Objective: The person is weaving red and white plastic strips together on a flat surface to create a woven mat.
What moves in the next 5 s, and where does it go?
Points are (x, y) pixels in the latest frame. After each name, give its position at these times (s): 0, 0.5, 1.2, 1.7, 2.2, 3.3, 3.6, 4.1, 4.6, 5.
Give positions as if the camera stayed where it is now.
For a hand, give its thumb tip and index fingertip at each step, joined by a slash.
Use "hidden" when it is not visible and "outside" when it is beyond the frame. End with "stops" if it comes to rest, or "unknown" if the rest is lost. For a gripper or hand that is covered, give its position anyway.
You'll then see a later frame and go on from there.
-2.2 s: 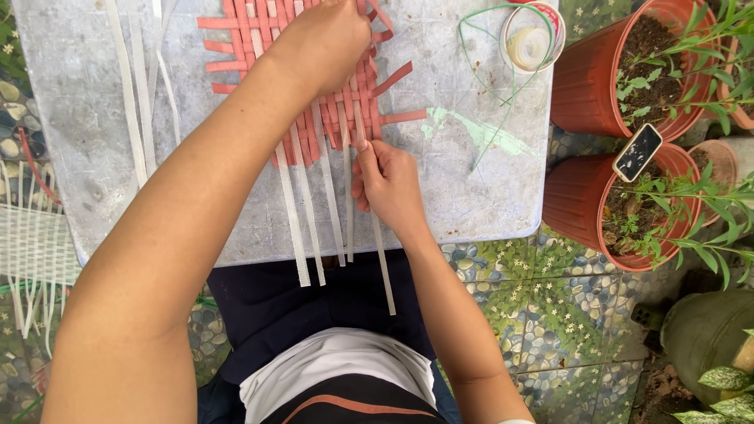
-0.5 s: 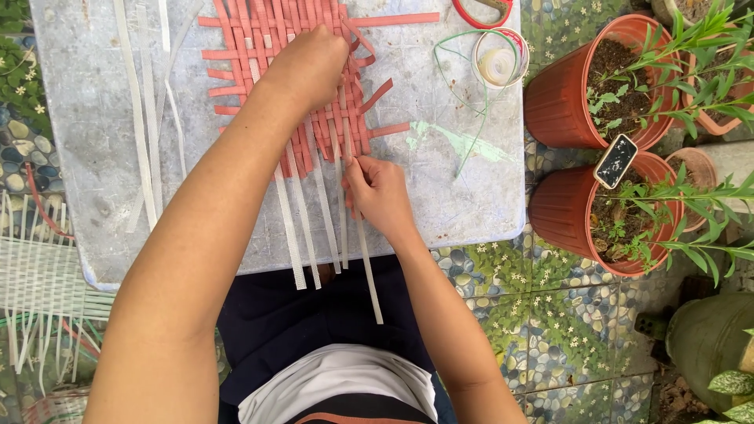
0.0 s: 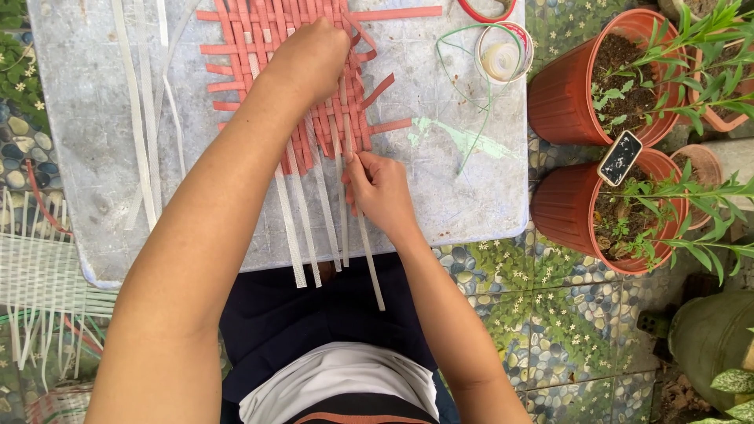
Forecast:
white plastic strip: (357, 198) (358, 204) (357, 201) (357, 202) (354, 204) (346, 179) (347, 178) (340, 176) (342, 172) (345, 172)
red woven mat: (295, 75) (295, 74) (300, 79) (298, 78) (293, 77) (286, 72) (285, 63) (282, 66) (286, 65) (290, 64)
left hand: (311, 67)/(322, 76) (353, 54)/(328, 65) (334, 59)/(338, 47) (323, 59)/(335, 59) (333, 122)/(325, 93) (324, 112)/(320, 96) (325, 81)/(328, 57) (310, 93)/(320, 51) (311, 93)/(319, 57) (309, 47)/(321, 27)
right hand: (348, 153)/(349, 190) (350, 162)/(350, 195) (348, 159)/(345, 187) (347, 161)/(347, 192) (343, 168)/(343, 195) (342, 174)/(338, 198) (344, 175)/(341, 203) (336, 172)/(335, 200) (340, 170)/(341, 198) (341, 167)/(339, 198)

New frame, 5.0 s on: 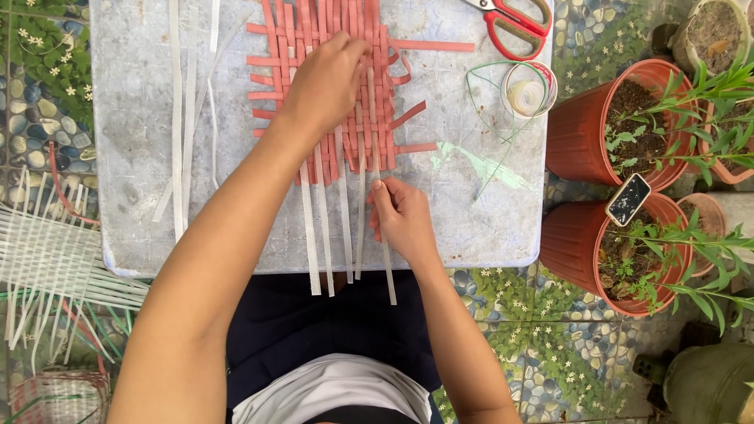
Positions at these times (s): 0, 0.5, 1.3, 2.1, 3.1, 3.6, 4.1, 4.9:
left hand: (356, 67)/(369, 49) (342, 66)/(361, 58) (340, 67)/(362, 65) (355, 50)/(364, 71) (353, 60)/(361, 70) (353, 50)/(359, 67) (355, 52)/(365, 69) (358, 66)/(365, 70)

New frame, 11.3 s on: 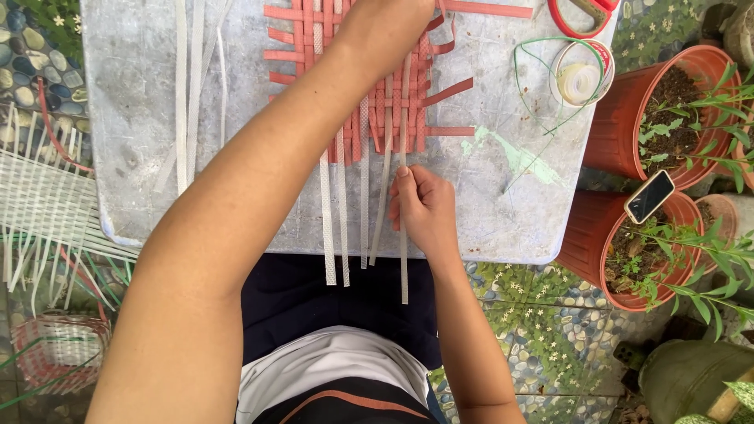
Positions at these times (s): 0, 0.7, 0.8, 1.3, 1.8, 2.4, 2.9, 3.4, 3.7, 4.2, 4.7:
white plastic strip: (403, 177) (402, 175) (402, 173) (402, 166) (404, 155) (403, 137) (404, 135) (403, 133) (403, 130) stops
red woven mat: (360, 57) (363, 51) (362, 52) (360, 53) (357, 45) (356, 45) (358, 42) stops
left hand: (374, 13)/(397, 29) (371, 20)/(388, 27) (373, 23)/(400, 21) (381, 9)/(406, 11) (389, 26)/(395, 10) (385, 4)/(408, 2) (373, 1)/(391, 11) (389, 20)/(396, 13) (392, 25)/(394, 14) (381, 15)/(395, 10) (382, 27)/(401, 4)
right hand: (404, 168)/(391, 197) (400, 169)/(393, 201) (401, 168)/(394, 200) (402, 161)/(390, 190) (401, 151)/(399, 186) (472, 142)/(448, 152) (475, 36)/(454, 44) (463, 83)/(412, 16) (457, 79)/(402, 18) (455, 72)/(410, 15) (422, 80)/(405, 16)

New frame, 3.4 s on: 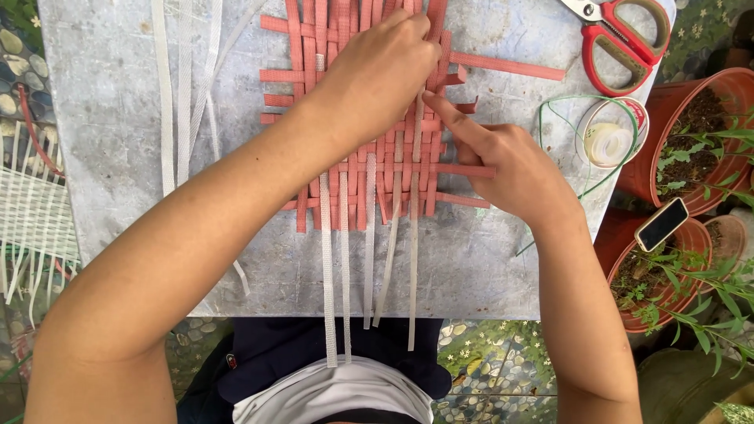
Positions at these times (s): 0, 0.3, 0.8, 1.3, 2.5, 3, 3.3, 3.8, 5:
left hand: (404, 82)/(411, 78) (406, 87)/(410, 79) (394, 77)/(411, 75) (394, 90)/(417, 66) (424, 78)/(428, 88) (422, 76)/(434, 63) (414, 99)/(420, 90) (412, 85)/(421, 82) (432, 86)/(413, 95)
right hand: (485, 162)/(431, 94) (478, 160)/(419, 95) (477, 150)/(429, 87) (438, 157)/(422, 90) (456, 159)/(426, 115) (470, 158)/(428, 113) (451, 161)/(436, 108) (473, 162)/(434, 108) (475, 157)/(470, 159)

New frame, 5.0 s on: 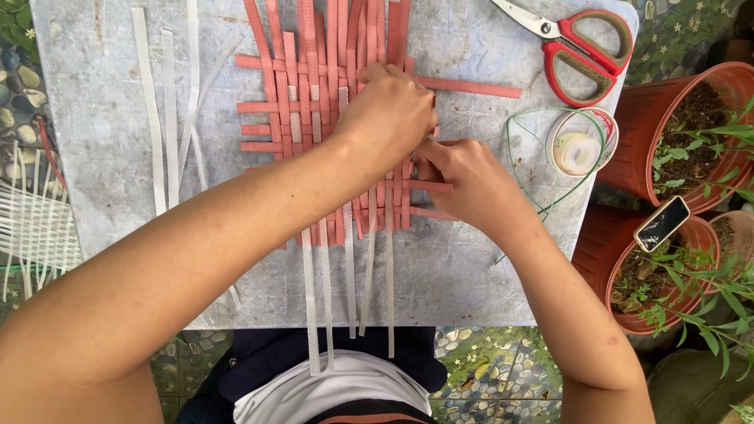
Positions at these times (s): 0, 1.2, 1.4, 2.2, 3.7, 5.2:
white plastic strip: (390, 220) (389, 218) (390, 217) (391, 216) (375, 226) (375, 226)
left hand: (397, 106)/(381, 115) (389, 125)/(398, 104) (391, 110)/(387, 114) (363, 107)/(387, 99) (377, 162)/(373, 124) (390, 188)/(361, 141)
right hand: (439, 172)/(433, 175) (410, 183)/(410, 162) (421, 180)/(406, 152) (427, 179)/(394, 113) (410, 81)/(428, 117) (410, 101)/(435, 110)

